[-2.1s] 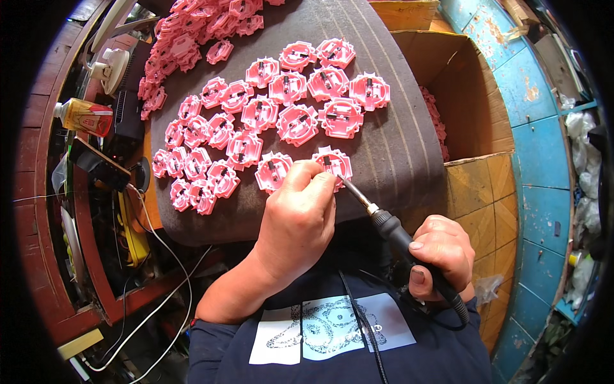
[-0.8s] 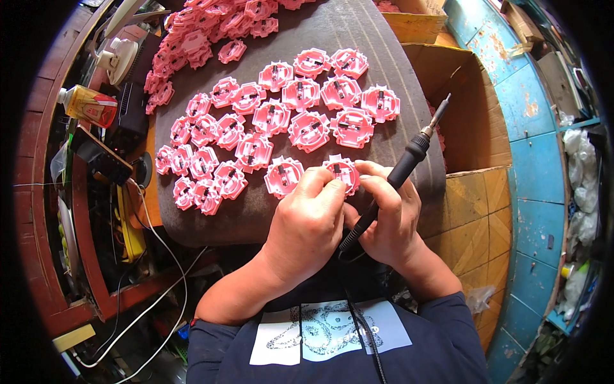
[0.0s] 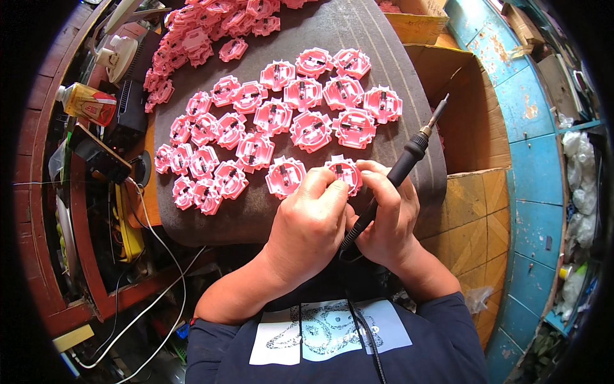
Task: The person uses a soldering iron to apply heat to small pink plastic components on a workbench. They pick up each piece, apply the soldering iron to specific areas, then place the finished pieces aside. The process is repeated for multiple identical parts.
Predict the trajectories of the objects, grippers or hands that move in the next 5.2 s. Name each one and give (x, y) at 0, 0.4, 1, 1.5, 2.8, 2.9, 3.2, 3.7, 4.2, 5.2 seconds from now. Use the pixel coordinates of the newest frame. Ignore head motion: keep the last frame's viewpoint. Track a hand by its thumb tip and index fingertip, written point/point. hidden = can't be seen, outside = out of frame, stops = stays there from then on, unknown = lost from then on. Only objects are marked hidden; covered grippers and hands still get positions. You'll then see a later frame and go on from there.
black soldering iron: (409, 156) (410, 158) (473, 152) (486, 175) (417, 161) (416, 161) (417, 160) (413, 175) (436, 194) (396, 245)
pink plastic component: (343, 175) (344, 176) (413, 144) hidden hidden hidden hidden hidden hidden hidden
pink plastic component: (286, 178) (286, 178) (289, 175) (410, 137) stops
pink plastic component: (354, 128) (354, 128) (354, 128) (354, 128) (348, 169) stops
left hand: (344, 202)/(350, 186) (344, 203)/(347, 186) (297, 200)/(299, 184) (410, 173)/(419, 151) (343, 201)/(355, 182) (344, 200)/(355, 183) (345, 192)/(355, 179) (344, 190)/(349, 178) stops
right hand: (356, 201)/(366, 172) (349, 199)/(367, 172) (407, 165)/(440, 139) (427, 184)/(457, 166) (357, 197)/(370, 186) (357, 197)/(371, 185) (361, 191)/(371, 178) (352, 204)/(362, 198) (368, 256)/(389, 233) (397, 266)/(401, 259)

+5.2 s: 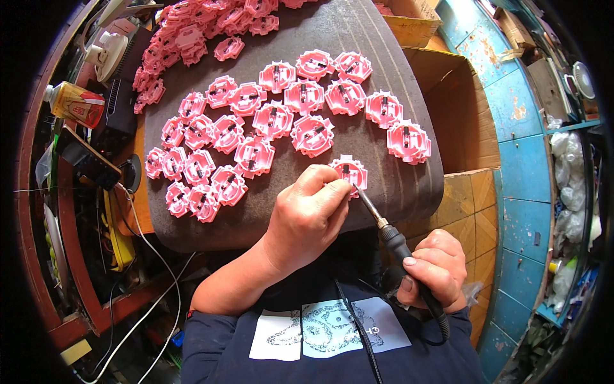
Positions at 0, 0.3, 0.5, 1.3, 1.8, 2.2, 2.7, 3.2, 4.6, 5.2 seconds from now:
black soldering iron: (399, 248) (399, 247) (409, 247) (448, 117) (420, 77) (431, 113) (430, 126) (452, 153) (424, 101) (463, 88)
pink plastic component: (348, 176) (349, 176) (348, 176) (346, 177) (348, 177) (348, 178) (351, 174) (381, 142) (389, 135) (429, 102)
pink plastic component: (384, 109) (384, 109) (384, 109) (384, 109) (384, 109) (397, 142) (401, 152) (414, 173) hidden hidden
pink plastic component: (312, 135) (312, 135) (312, 135) (312, 135) (312, 135) (312, 135) (312, 135) (312, 135) (327, 161) (327, 169)
left hand: (344, 198)/(349, 186) (344, 197)/(351, 187) (343, 197)/(350, 187) (342, 199)/(348, 187) (344, 201)/(351, 187) (346, 200)/(352, 186) (347, 197)/(353, 185) (380, 158)/(382, 153) (332, 196)/(337, 165) (320, 200)/(334, 171)
right hand: (399, 268)/(406, 261) (401, 269)/(406, 261) (403, 271)/(416, 260) (402, 155)/(432, 121) (386, 128)/(410, 81) (385, 159)/(415, 115) (394, 174)/(419, 131) (400, 191)/(438, 160) (386, 153)/(411, 109) (425, 111)/(448, 85)

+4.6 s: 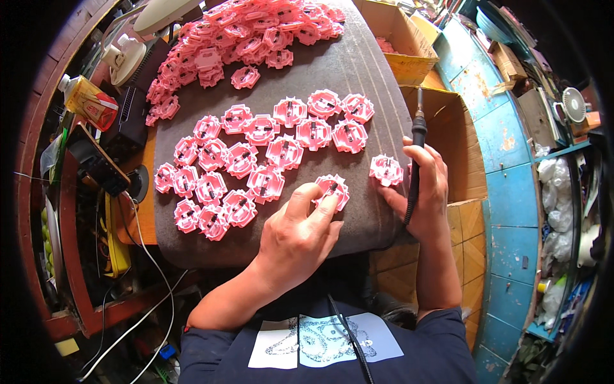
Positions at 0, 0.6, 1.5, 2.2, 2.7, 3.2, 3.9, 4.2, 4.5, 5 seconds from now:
black soldering iron: (418, 141) (453, 129) (362, 186) (362, 182) (368, 179) (358, 196) (388, 256) (381, 258) stops
pink plastic component: (386, 171) (422, 141) hidden hidden hidden hidden hidden hidden hidden hidden
left hand: (332, 223)/(339, 196) (321, 226)/(336, 201) (332, 221)/(338, 210) (334, 221)/(336, 210) (331, 219)/(335, 208) (331, 217)/(335, 205) (329, 216)/(333, 207) stops
right hand: (382, 186)/(407, 149) (418, 149)/(440, 126) (343, 218)/(350, 205) (342, 219)/(349, 196) (343, 218)/(354, 195) (334, 228)/(340, 215) (386, 289)/(395, 257) (380, 282)/(387, 260) stops

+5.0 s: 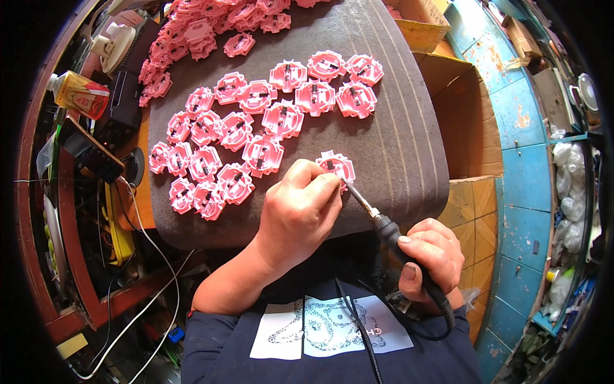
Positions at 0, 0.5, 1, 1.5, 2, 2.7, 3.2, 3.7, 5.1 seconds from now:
black soldering iron: (393, 238) (417, 100) (379, 73) (436, 115) (448, 156) (451, 166) (408, 168) (403, 166) (400, 251)
pink plastic component: (335, 170) (333, 170) (333, 172) (333, 172) (331, 172) (332, 172) (371, 118) stops
pink plastic component: (356, 99) (356, 99) (353, 100) (393, 141) (400, 174) (402, 184) (361, 185) (356, 176) (353, 175)
left hand: (338, 190)/(336, 184) (335, 190)/(337, 181) (334, 192)/(335, 183) (331, 190)/(334, 182) (328, 188)/(333, 181) (329, 187)/(334, 178) (353, 208)/(364, 186) (351, 201)/(361, 188) (347, 199)/(354, 188)
right hand: (394, 264)/(400, 239) (402, 134)/(402, 110) (382, 116)/(363, 88) (410, 157)/(417, 130) (415, 194)/(431, 172) (415, 202)/(436, 181) (369, 208)/(388, 192) (366, 202)/(381, 186) (396, 268)/(403, 258)

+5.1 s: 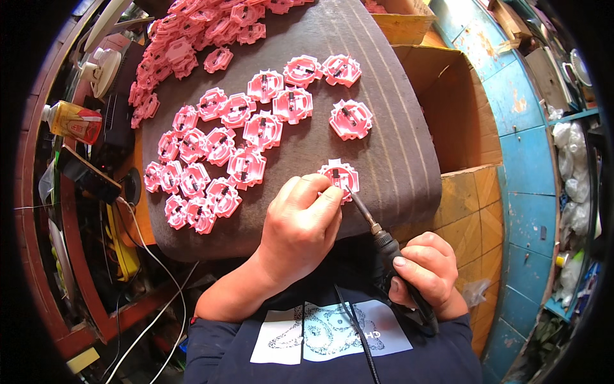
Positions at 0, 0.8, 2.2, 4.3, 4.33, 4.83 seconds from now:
black soldering iron: (391, 253) (405, 248) (453, 123) (441, 168) (441, 168) (448, 168)
pink plastic component: (339, 180) (339, 181) (338, 180) (336, 154) stops
pink plastic component: (341, 70) (341, 70) (394, 136) (383, 176) stops
left hand: (334, 204)/(339, 193) (333, 205)/(341, 193) (337, 205)/(343, 192) (389, 206)/(391, 188) (389, 205)/(390, 188) (389, 197)/(389, 185)
right hand: (389, 271)/(394, 261) (398, 272)/(409, 254) (406, 166)/(429, 127) (406, 199)/(425, 177) (406, 199)/(425, 177) (409, 194)/(431, 176)

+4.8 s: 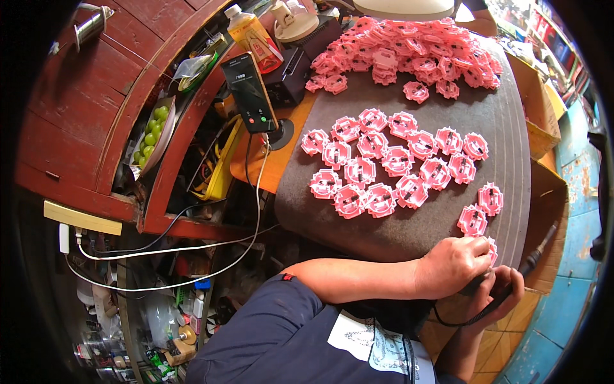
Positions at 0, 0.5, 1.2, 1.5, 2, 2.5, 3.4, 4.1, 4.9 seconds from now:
black soldering iron: (523, 271) (521, 262) (520, 259) (515, 283) (477, 314) (473, 312) (487, 311) (488, 308) (489, 305)
left hand: (480, 270)/(485, 261) (480, 269)/(486, 258) (472, 263)/(486, 259) (464, 260)/(479, 256) (463, 257)/(475, 253) stops
right hand: (488, 277)/(511, 270) (487, 274)/(507, 265) (482, 271)/(502, 261) (475, 313)/(507, 290) (461, 324)/(479, 318) (458, 325)/(472, 318) (466, 325)/(489, 317) (468, 321)/(489, 313) (467, 316)/(492, 310)

